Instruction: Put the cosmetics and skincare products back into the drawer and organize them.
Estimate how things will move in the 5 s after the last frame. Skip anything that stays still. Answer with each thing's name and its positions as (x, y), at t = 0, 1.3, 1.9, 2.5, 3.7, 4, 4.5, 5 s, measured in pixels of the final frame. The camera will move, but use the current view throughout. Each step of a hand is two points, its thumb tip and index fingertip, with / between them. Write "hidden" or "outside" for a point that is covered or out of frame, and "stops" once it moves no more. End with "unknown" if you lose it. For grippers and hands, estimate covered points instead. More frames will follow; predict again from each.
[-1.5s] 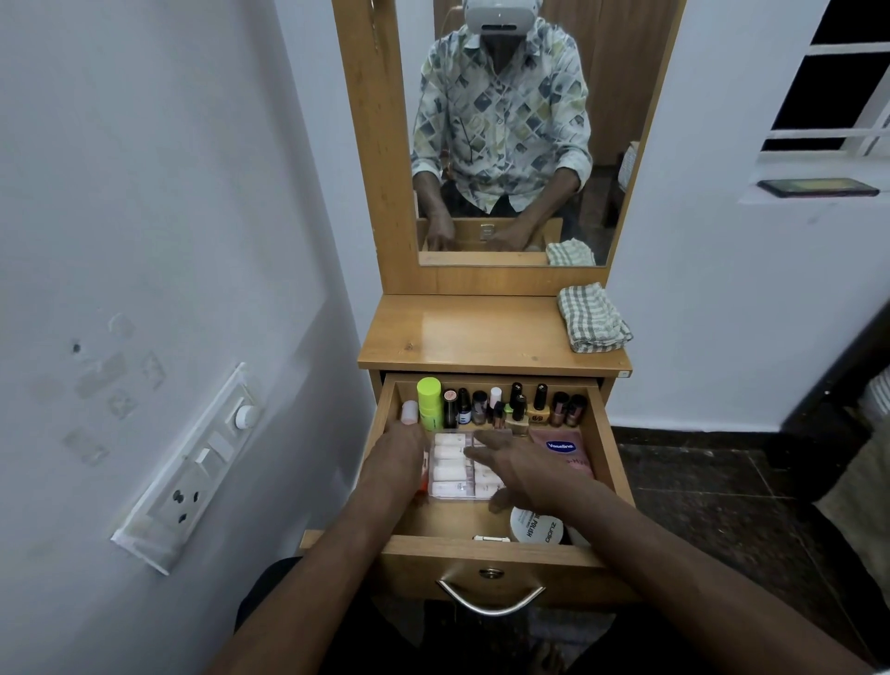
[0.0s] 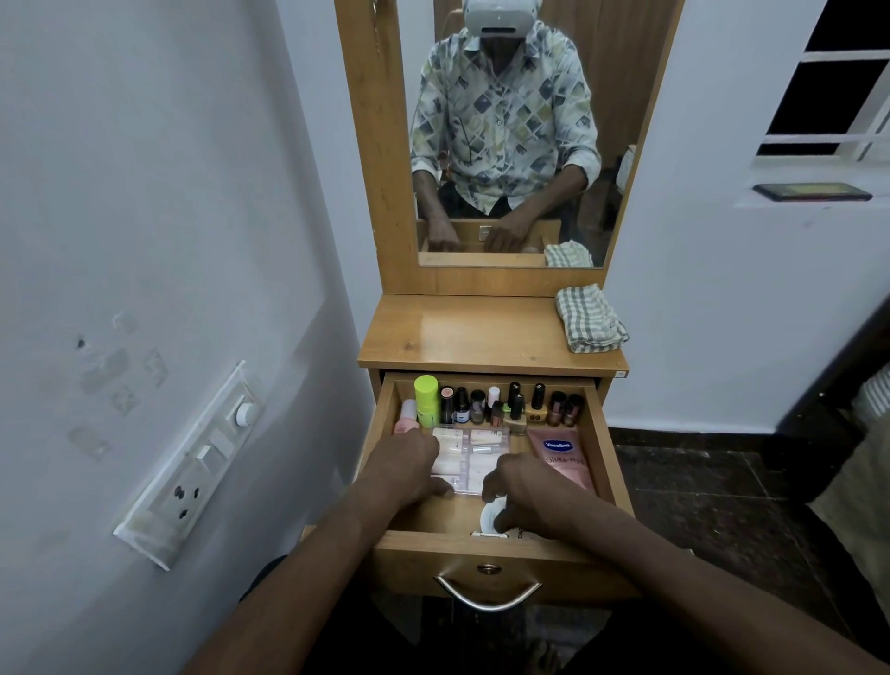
wooden drawer with metal handle: (488, 533) (488, 533) (488, 533) (488, 533) (486, 519) (487, 487) (487, 431) (487, 408)
round white cream jar: (501, 518) (477, 526) (477, 526) (477, 526) (477, 526) (477, 526) (477, 526) hidden
left hand: (449, 487)/(428, 459) (440, 482)/(437, 447) (456, 467)/(450, 445) (436, 456)/(438, 464) (465, 574)/(465, 576) (468, 534)/(468, 534) (473, 455)/(474, 461) (473, 418)/(475, 421)
right hand: (495, 520)/(480, 492) (508, 472)/(494, 463) (512, 472)/(502, 455) (529, 468)/(505, 450) (517, 577)/(505, 606) (515, 536)/(501, 559) (514, 456)/(499, 470) (511, 419)/(498, 431)

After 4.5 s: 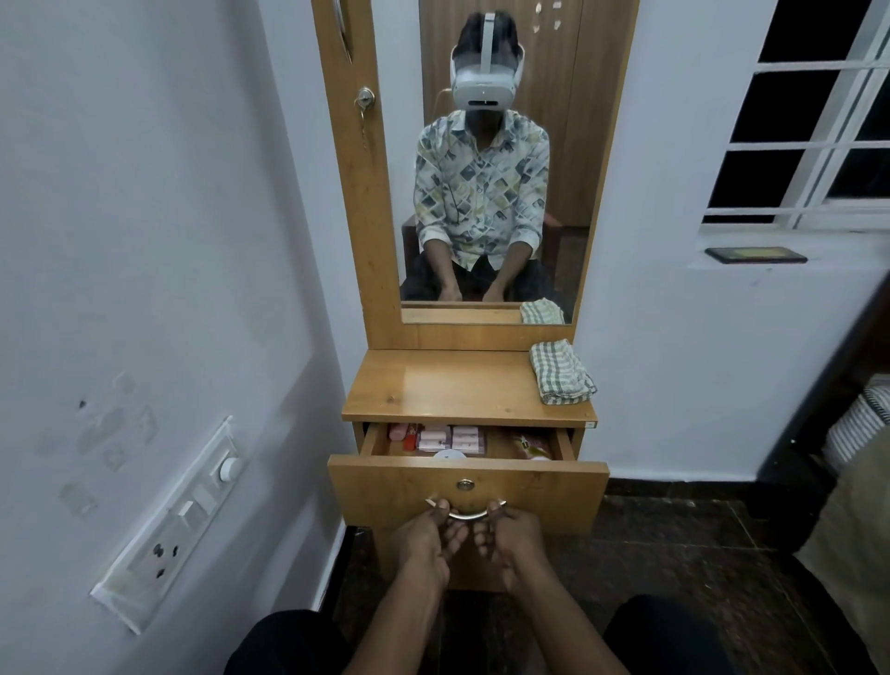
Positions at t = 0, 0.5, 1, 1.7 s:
wooden drawer with metal handle: (466, 482) (467, 459) (467, 451) (466, 450)
left hand: (452, 506)/(453, 512) (454, 468)/(455, 472) (453, 458)/(454, 462) (452, 458)/(458, 473)
right hand: (492, 506)/(478, 521) (490, 469)/(477, 481) (490, 459)/(479, 470) (489, 457)/(477, 475)

